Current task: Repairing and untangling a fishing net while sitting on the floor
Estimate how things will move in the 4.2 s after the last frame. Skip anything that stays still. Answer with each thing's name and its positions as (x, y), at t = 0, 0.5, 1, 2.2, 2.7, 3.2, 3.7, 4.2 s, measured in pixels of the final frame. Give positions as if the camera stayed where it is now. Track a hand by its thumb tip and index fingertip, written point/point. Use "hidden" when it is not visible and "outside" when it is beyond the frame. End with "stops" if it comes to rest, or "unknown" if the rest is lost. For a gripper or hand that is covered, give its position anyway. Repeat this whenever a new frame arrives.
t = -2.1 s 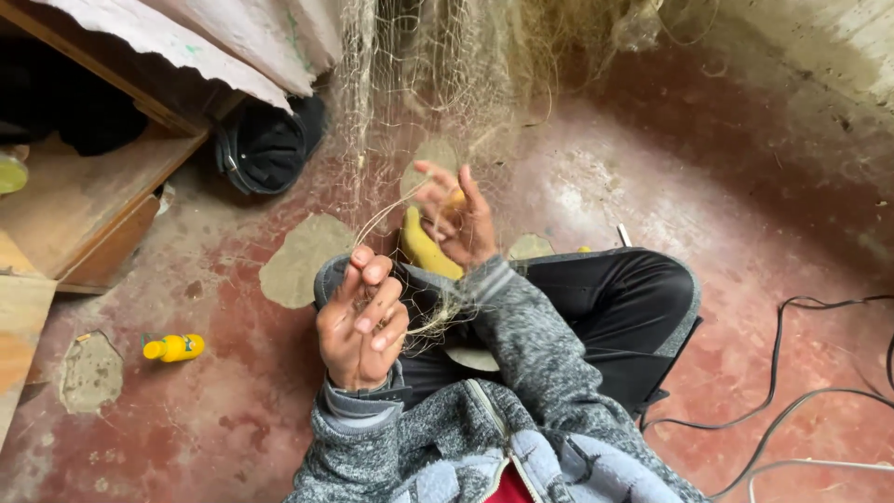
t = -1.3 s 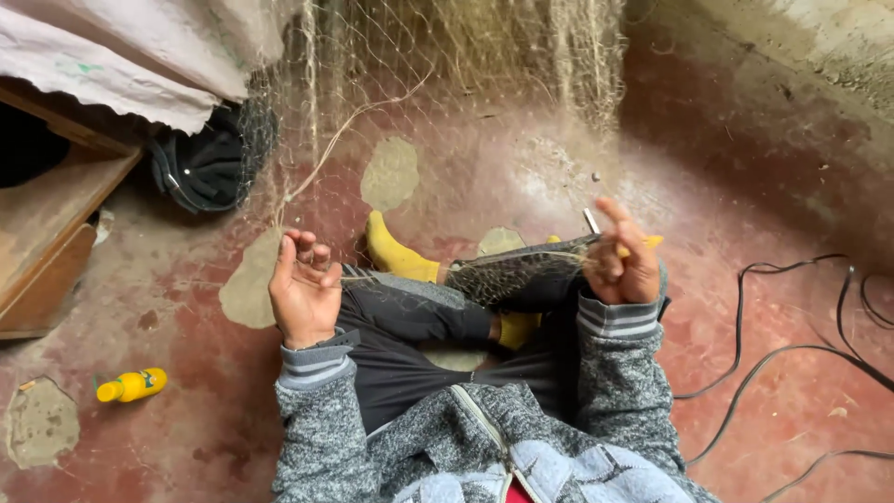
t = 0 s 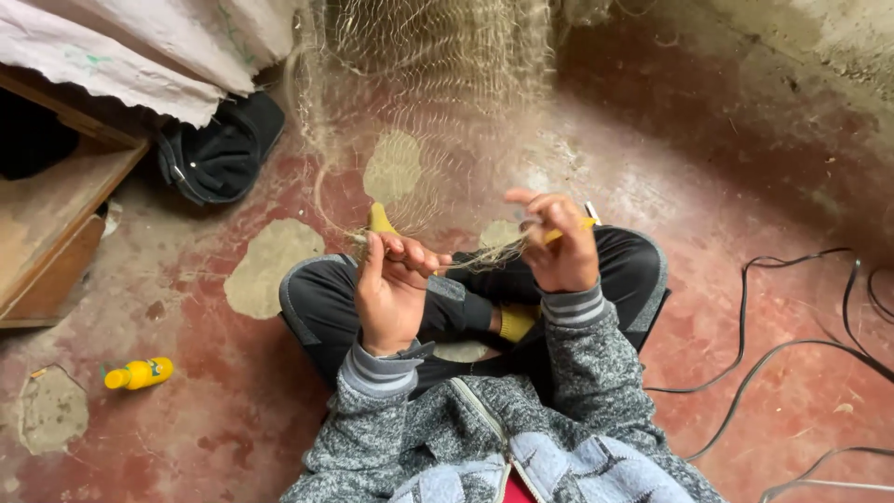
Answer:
pale mesh fishing net: (433, 112) (438, 110) (400, 103) (396, 92) (452, 58) (433, 56) (426, 38) (430, 44)
yellow netting needle: (567, 231) (535, 233) (566, 214) (453, 162) (605, 184) (615, 187) stops
left hand: (372, 239)/(398, 253) (388, 256)/(424, 257) (344, 274)/(379, 265) (338, 304)/(372, 308) (282, 267)/(298, 270) (237, 276)/(267, 270) (222, 284)/(254, 274) (218, 293)/(254, 289)
right hand: (560, 206)/(536, 211) (525, 201)/(510, 197) (608, 185)/(578, 158) (447, 129)/(421, 124) (616, 154)/(586, 162) (637, 147)/(598, 150) (642, 144)/(609, 143) (636, 150)/(605, 147)

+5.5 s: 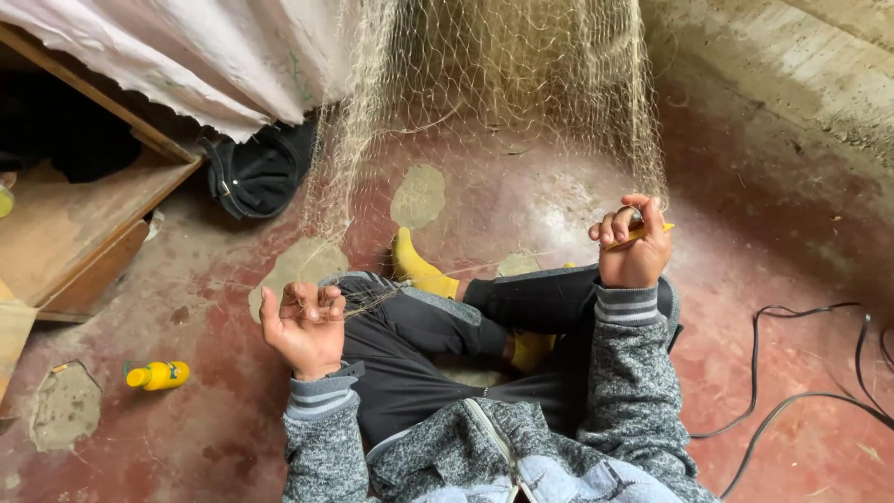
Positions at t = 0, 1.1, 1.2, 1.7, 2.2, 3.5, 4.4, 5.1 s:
pale mesh fishing net: (482, 105) (491, 109) (483, 103) (454, 93) (486, 104) (499, 95) (482, 91) (485, 101)
yellow netting needle: (638, 233) (520, 275) (510, 276) (592, 238) (666, 259) (641, 244) (624, 249) (532, 277)
left hand: (260, 291)/(297, 295) (476, 236)/(504, 244) (431, 246)/(454, 253) (312, 260)/(329, 255) (309, 242)/(312, 236) (365, 199)/(362, 192) (337, 214)/(350, 220) (406, 216)/(419, 214)
right hand: (659, 203)/(627, 199) (543, 237)/(507, 216) (538, 243)/(479, 239) (652, 237)/(598, 221) (694, 242)/(672, 252) (669, 221)/(649, 206) (644, 223)/(622, 211) (543, 249)/(516, 239)

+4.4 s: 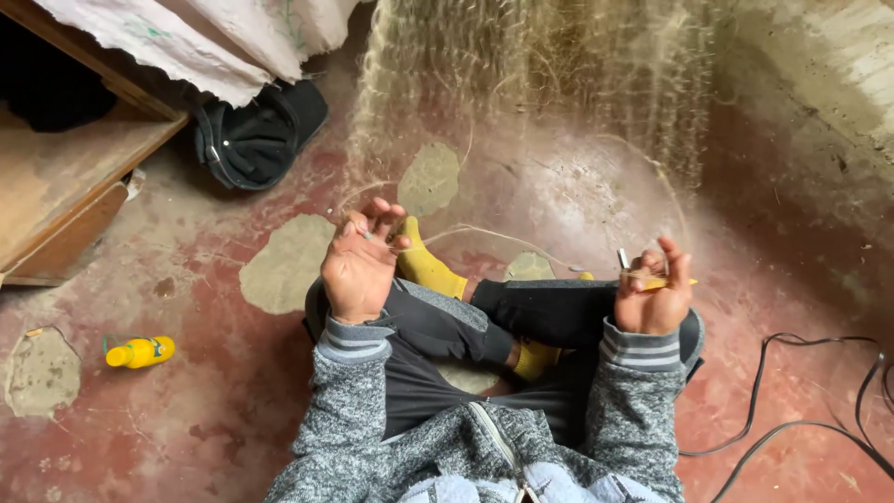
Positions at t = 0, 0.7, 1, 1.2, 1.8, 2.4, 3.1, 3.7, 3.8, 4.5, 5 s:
pale mesh fishing net: (531, 91) (531, 102) (532, 115) (514, 118) (497, 110) (529, 113) (528, 114) (523, 107) (539, 108) (536, 106) (521, 102)
yellow netting needle: (659, 282) (560, 310) (540, 305) (536, 306) (552, 226) (643, 247) (637, 244) (625, 247) (626, 247) (613, 257) (625, 252)
left hand: (349, 228)/(363, 236) (424, 224)/(438, 221) (456, 272)/(495, 262) (441, 287)/(470, 295) (316, 302)/(347, 300) (332, 269)/(345, 284) (346, 274)/(351, 293) (330, 281)/(346, 284) (336, 273)/(371, 262) (387, 261)/(388, 270) (346, 278)/(350, 291)
right hand: (687, 257)/(664, 241) (575, 280)/(546, 265) (548, 276)/(516, 265) (564, 276)/(510, 272) (584, 179)/(547, 166) (674, 222)/(638, 203) (667, 217)/(633, 201) (655, 222)/(614, 205) (656, 221)/(614, 202) (647, 223)/(611, 208) (661, 222)/(625, 208)

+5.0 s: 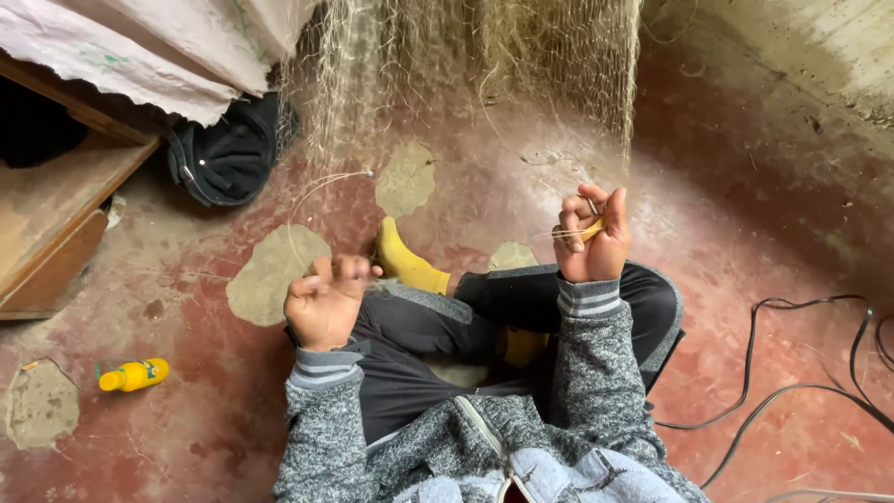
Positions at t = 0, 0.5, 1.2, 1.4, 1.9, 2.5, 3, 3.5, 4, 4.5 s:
pale mesh fishing net: (468, 91) (461, 106) (484, 85) (490, 89) (521, 81) (481, 107) (467, 126) (440, 141) (439, 137) (405, 156)
yellow netting needle: (591, 231) (604, 226) (557, 248) (565, 245) (528, 258) (565, 275) (550, 258) (555, 259) (554, 265) (556, 295)
left hand: (315, 282)/(321, 294) (288, 273)/(292, 288) (340, 257)/(346, 239) (315, 266)/(334, 251) (403, 304)/(424, 316) (384, 210)/(433, 208) (413, 256)/(427, 251) (374, 308)/(393, 311) (378, 315)/(395, 328) (395, 315)/(406, 329)
right hand: (623, 197)/(585, 187) (634, 199)/(597, 188) (585, 213)/(538, 213) (595, 212)/(551, 209) (552, 220)/(506, 223) (591, 242)/(552, 242) (574, 224)/(535, 222) (576, 220)/(539, 221) (566, 230)/(525, 234) (578, 267)/(512, 258)

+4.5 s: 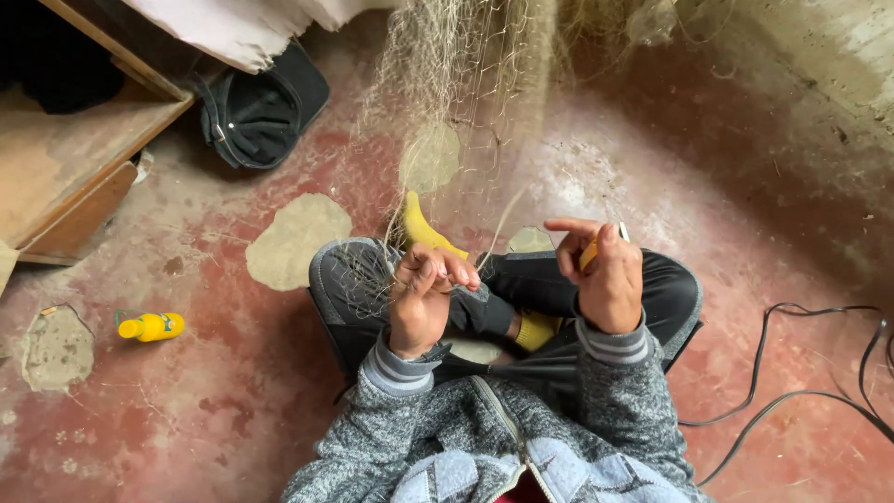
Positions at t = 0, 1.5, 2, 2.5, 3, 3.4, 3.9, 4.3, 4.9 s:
pale mesh fishing net: (454, 105) (465, 133) (466, 126) (450, 122) (451, 125) (452, 125) (458, 125) stops
yellow netting needle: (590, 251) (751, 164) (714, 210) (500, 226) (480, 222) (486, 229) (459, 260) (423, 445) (459, 452)
left hand: (429, 262)/(438, 278) (434, 261)/(448, 268) (428, 260)/(442, 257) (421, 265)/(432, 259) (422, 273)/(434, 267) (425, 273)/(436, 270) (438, 271)/(449, 267) (441, 268)/(452, 262) (463, 269)/(476, 266)
right hand: (615, 223)/(547, 216) (771, 146)/(721, 134) (774, 211)/(677, 138) (519, 231)/(489, 197) (490, 222)/(469, 217) (484, 229)/(473, 216) (474, 242)/(456, 240) (431, 431)/(412, 432) (474, 436)/(444, 437)

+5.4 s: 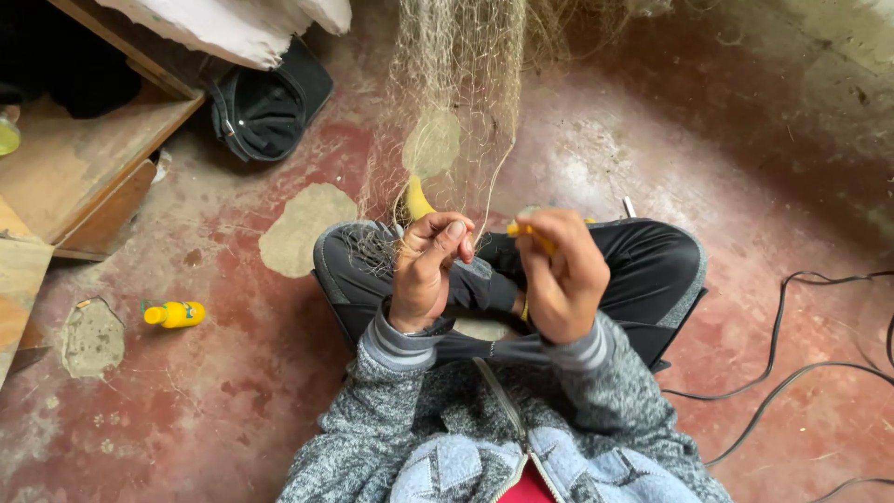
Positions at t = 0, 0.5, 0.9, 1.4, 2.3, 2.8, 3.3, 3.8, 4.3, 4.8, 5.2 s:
pale mesh fishing net: (450, 98) (442, 106) (439, 104) (440, 102) (423, 99) (414, 107) (416, 118) (422, 120) (420, 126) (431, 120) (418, 123)
yellow netting needle: (529, 233) (489, 222) (489, 225) (484, 225) (498, 222) (639, 257) (552, 256) (584, 277) (596, 283) (593, 280) (591, 275)
left hand: (457, 225)/(470, 223) (459, 229)/(470, 227) (459, 233)/(470, 231) (460, 232)/(470, 231) (452, 234)/(463, 234) (438, 231)/(449, 225) (429, 229)/(441, 220) (433, 230)/(446, 221) (427, 227)/(446, 218) (415, 230)/(438, 220) (416, 232)/(433, 224)
right hand: (531, 234)/(520, 218) (489, 220)/(476, 208) (481, 221)/(473, 205) (496, 226)/(462, 207) (508, 217)/(481, 208) (625, 270)/(619, 270) (519, 256)/(503, 248) (545, 266)/(538, 269) (554, 270)/(549, 273) (555, 269)/(549, 272) (552, 264)/(545, 267)

